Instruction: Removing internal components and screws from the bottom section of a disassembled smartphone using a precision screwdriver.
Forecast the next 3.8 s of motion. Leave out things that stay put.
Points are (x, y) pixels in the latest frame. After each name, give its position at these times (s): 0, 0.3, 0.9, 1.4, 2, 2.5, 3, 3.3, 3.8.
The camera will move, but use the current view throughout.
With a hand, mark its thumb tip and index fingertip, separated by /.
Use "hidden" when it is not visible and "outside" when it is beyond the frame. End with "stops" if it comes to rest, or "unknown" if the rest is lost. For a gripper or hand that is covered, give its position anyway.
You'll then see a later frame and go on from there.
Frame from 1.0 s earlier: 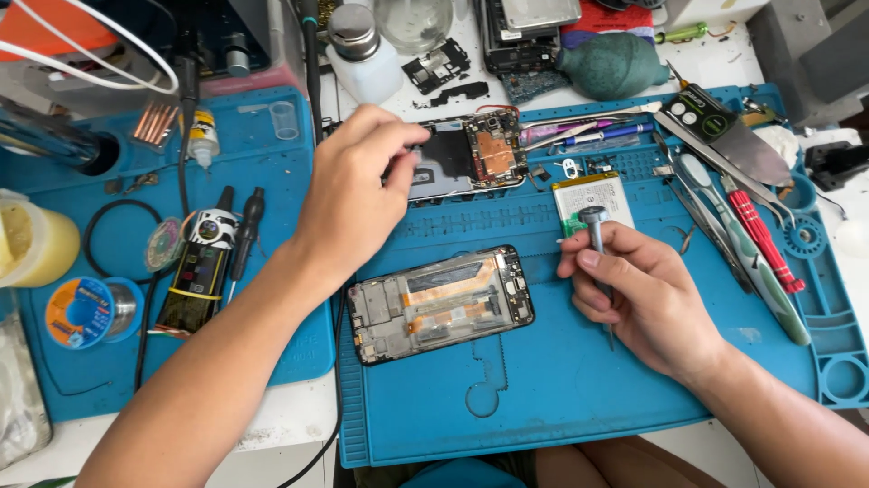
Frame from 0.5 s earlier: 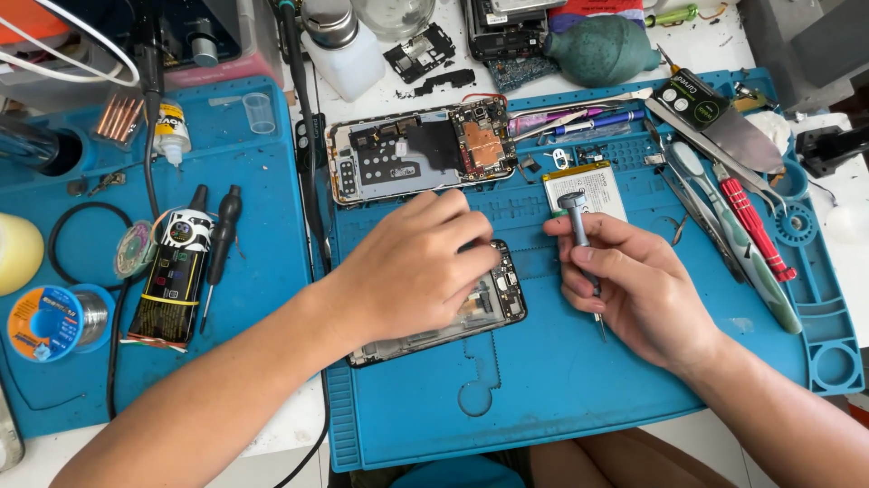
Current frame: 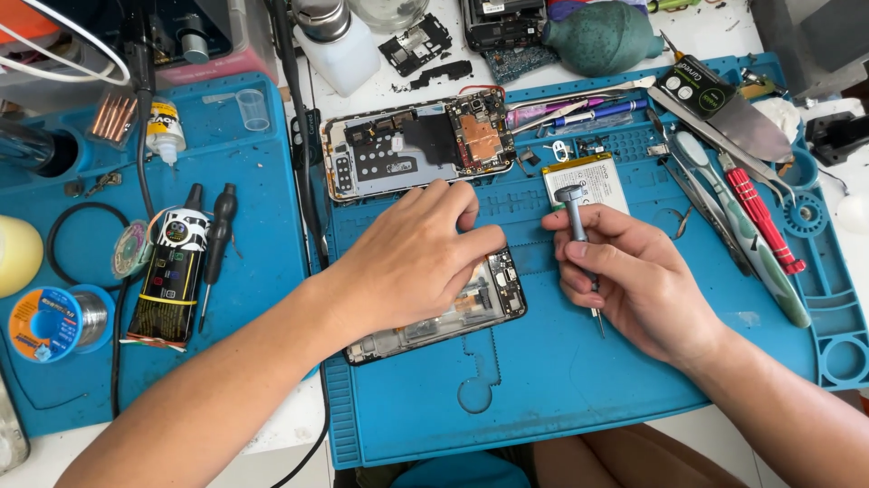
gray precision screwdriver: (582, 251) (582, 250) (582, 250) (582, 249) (561, 259) (562, 254) (598, 239) (595, 242) (580, 236)
left hand: (470, 251)/(480, 251) (478, 247)/(489, 252) (458, 237)/(487, 247) (464, 238)/(480, 248) (485, 267)/(471, 257) (483, 258)/(459, 264) (498, 292)/(478, 255) stops
right hand: (571, 250)/(546, 223) (568, 251)/(543, 225) (568, 248)/(542, 226) (568, 250)/(542, 226) (544, 273)/(529, 238) (550, 272)/(535, 248) (598, 240)/(601, 224) (589, 241)/(597, 229) (583, 239)/(599, 205)

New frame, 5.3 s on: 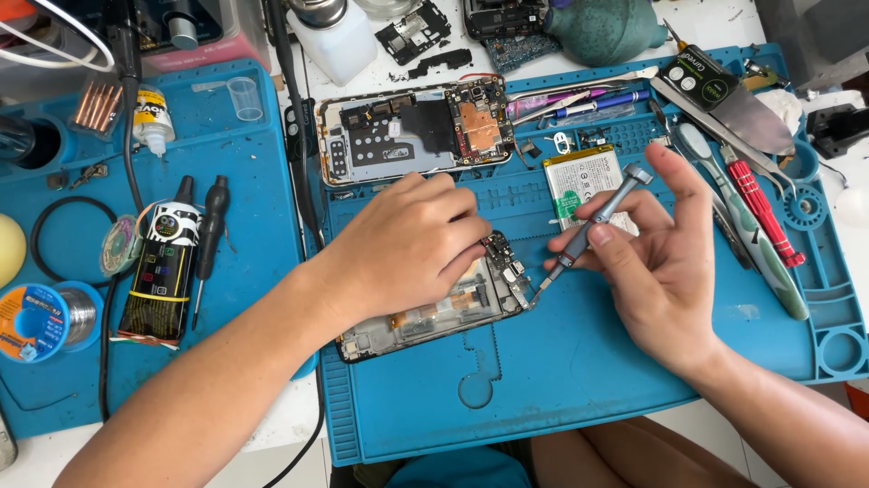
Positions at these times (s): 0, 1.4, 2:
gray precision screwdriver: (591, 229) (568, 272) (565, 275)
left hand: (483, 250)/(480, 240) (479, 236)/(471, 244) (478, 236)/(463, 245)
right hand: (600, 235)/(648, 155) (536, 274)/(555, 274) (528, 274)/(554, 276)

